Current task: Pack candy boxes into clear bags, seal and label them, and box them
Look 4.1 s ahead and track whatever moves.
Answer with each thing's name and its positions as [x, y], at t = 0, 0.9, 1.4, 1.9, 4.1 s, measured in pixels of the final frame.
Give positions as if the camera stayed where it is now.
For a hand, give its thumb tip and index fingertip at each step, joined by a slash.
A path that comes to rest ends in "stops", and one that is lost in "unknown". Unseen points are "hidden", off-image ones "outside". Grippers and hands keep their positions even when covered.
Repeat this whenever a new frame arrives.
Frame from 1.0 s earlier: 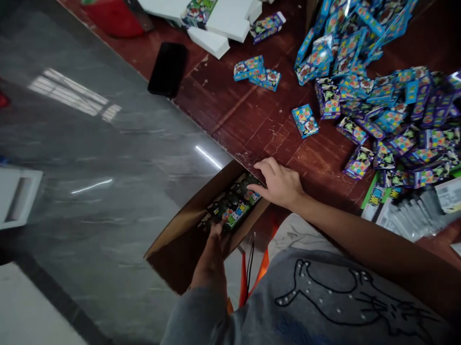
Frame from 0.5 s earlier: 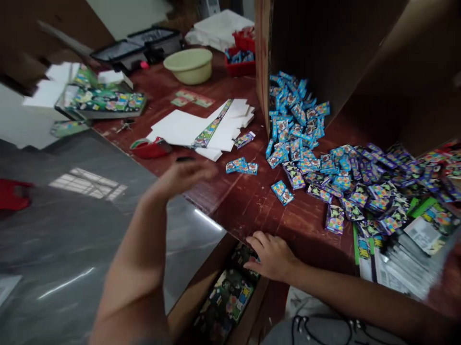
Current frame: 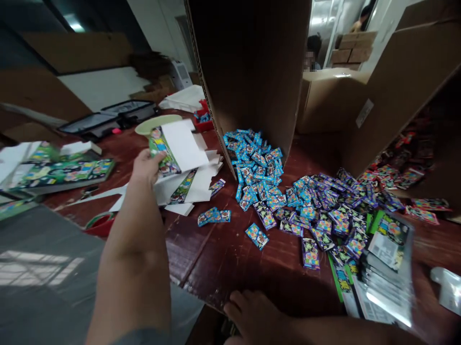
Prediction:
white and green folding box blank: [176, 149] [259, 290] [277, 344] [281, 336] [80, 269]
left hand: [163, 141]/[157, 143] outside/[188, 329] outside [236, 336]/[239, 310] outside
right hand: outside/[228, 314] outside outside outside [263, 302]/[256, 278]

